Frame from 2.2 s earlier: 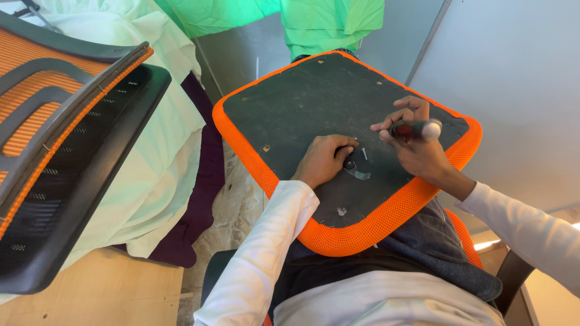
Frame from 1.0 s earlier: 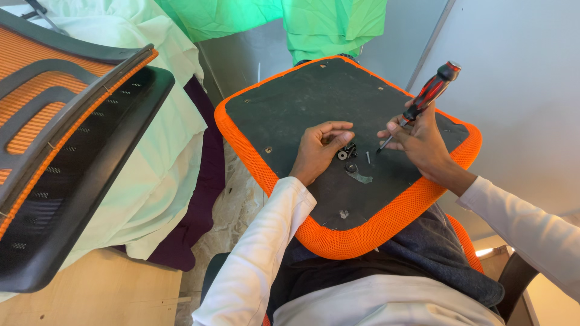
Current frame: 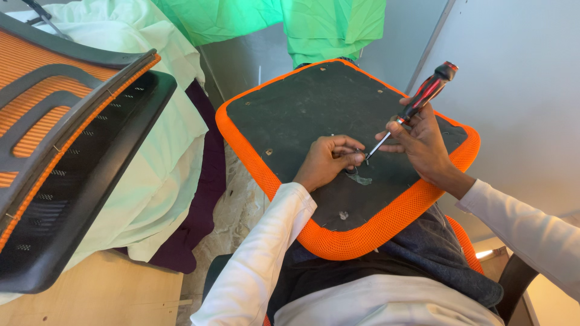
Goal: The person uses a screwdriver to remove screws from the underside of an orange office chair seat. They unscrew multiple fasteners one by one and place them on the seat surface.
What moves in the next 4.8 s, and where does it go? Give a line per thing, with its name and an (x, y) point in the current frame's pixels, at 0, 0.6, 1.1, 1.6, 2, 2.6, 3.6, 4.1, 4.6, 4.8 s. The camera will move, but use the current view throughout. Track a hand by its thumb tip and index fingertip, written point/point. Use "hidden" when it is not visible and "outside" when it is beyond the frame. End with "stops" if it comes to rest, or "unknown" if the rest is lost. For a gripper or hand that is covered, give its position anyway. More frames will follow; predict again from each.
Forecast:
left hand: (362, 156)/(365, 148) (361, 160)/(367, 149) (361, 161)/(367, 151) (360, 164)/(365, 151) (360, 162)/(365, 149) (357, 162)/(362, 149) (353, 165)/(359, 154) (352, 164)/(359, 154) (353, 164)/(359, 153) (356, 169)/(361, 155)
right hand: (391, 125)/(400, 103) (397, 124)/(409, 103) (388, 131)/(399, 108) (381, 137)/(393, 112) stops

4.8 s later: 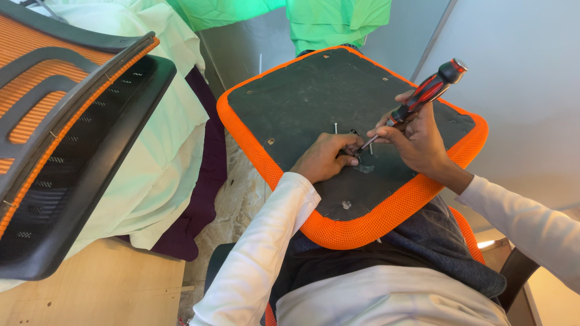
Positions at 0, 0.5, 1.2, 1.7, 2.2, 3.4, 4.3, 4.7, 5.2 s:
red and black screwdriver: (410, 108) (410, 112) (408, 107) (408, 105) (401, 104) (356, 134) (381, 104) (407, 101) (404, 102)
left hand: (358, 161)/(363, 146) (356, 158)/(357, 147) (362, 159)/(361, 147) (361, 157)/(360, 145) (360, 155)/(359, 148) (358, 163)/(358, 158) (354, 143)/(355, 141) (356, 155)/(359, 142) (356, 157)/(360, 145)
right hand: (382, 128)/(398, 100) (380, 131)/(393, 104) (382, 128)/(396, 99) (381, 126)/(393, 93) (372, 126)/(393, 102) (354, 144)/(354, 151) (374, 132)/(375, 96) (381, 125)/(398, 92) (383, 117)/(399, 84)

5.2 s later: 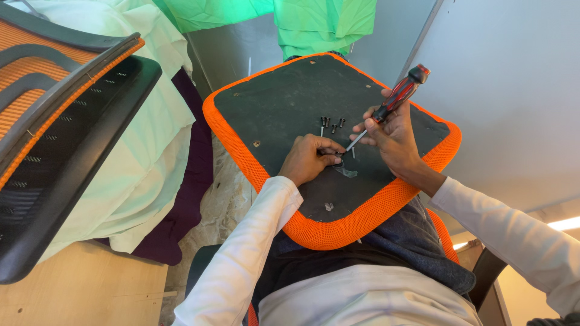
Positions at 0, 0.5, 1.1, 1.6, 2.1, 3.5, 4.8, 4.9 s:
left hand: (340, 161)/(345, 150) (339, 159)/(343, 150) (341, 162)/(346, 149) (341, 162)/(344, 151) (340, 162)/(346, 150) (339, 157)/(341, 149) (331, 150)/(332, 145) (331, 149)/(332, 144)
right hand: (366, 123)/(383, 92) (365, 124)/(383, 92) (370, 124)/(388, 91) (369, 126)/(388, 93) (366, 127)/(377, 93) (367, 122)/(402, 72) (366, 120)/(385, 88) (374, 116)/(396, 80)

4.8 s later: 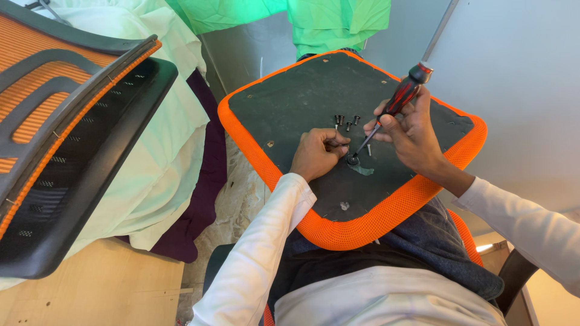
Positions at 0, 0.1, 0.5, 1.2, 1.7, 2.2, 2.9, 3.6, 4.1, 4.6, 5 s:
red and black screwdriver: (392, 108) (398, 105) (399, 106) (391, 111) (398, 105) (412, 102) (393, 108) (394, 112) (401, 112) (411, 118) (414, 115)
right hand: (382, 118)/(401, 85) (390, 114)/(414, 76) (390, 115)/(412, 78) (381, 123)/(398, 85) (391, 115)/(410, 81) (399, 111)/(418, 86) (385, 121)/(389, 98) (382, 128)/(389, 104) (383, 117)/(404, 100) (398, 112)/(418, 106) (401, 111)/(421, 103)

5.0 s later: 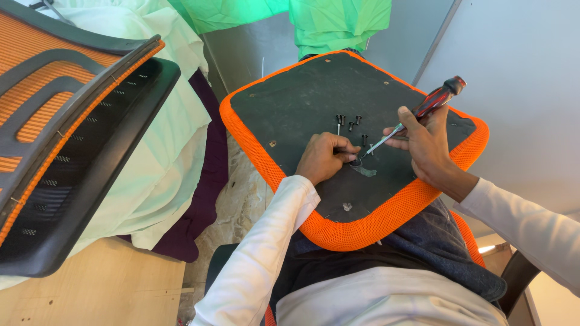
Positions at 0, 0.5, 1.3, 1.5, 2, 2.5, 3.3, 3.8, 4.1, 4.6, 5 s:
red and black screwdriver: (416, 115) (415, 115) (412, 105) (412, 96) (401, 102) (394, 103) (389, 102) (387, 100) (387, 102) (380, 100) (381, 100)
left hand: (354, 156)/(358, 150) (348, 154)/(360, 153) (363, 158)/(360, 153) (361, 161)/(354, 151) (360, 163)/(359, 148) (360, 162)/(359, 150) (369, 155)/(363, 150) (366, 155)/(361, 153) (364, 155)/(360, 156) (364, 156)/(362, 154) (370, 158)/(362, 154)
right hand: (402, 111)/(423, 103) (400, 111)/(420, 104) (398, 106)/(418, 90) (401, 100)/(421, 77) (389, 115)/(404, 78) (385, 120)/(383, 86) (377, 117)/(388, 88) (390, 104)/(391, 70) (381, 107)/(395, 82) (381, 106)/(385, 76) (372, 111)/(390, 73)

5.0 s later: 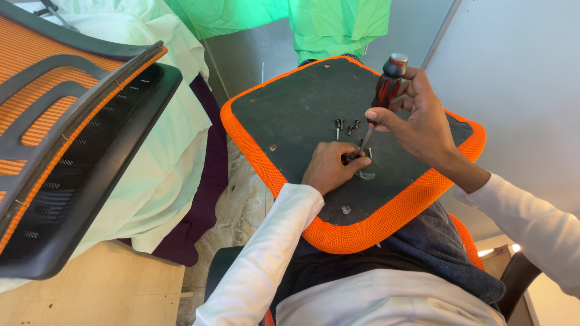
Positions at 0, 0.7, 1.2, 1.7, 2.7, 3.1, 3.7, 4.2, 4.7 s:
left hand: (369, 161)/(361, 157) (365, 160)/(361, 156) (362, 158)/(362, 158) (364, 163)/(361, 151) (364, 164)/(363, 154) (358, 158)/(362, 151) (358, 157)/(367, 153) (352, 158)/(365, 156) (348, 157)/(365, 153)
right hand: (371, 114)/(388, 77) (379, 102)/(400, 53) (380, 106)/(387, 64) (385, 99)/(392, 61) (383, 102)/(397, 63) (394, 102)/(397, 69) (396, 101)/(400, 67) (398, 95)/(404, 64) (401, 93)/(405, 64)

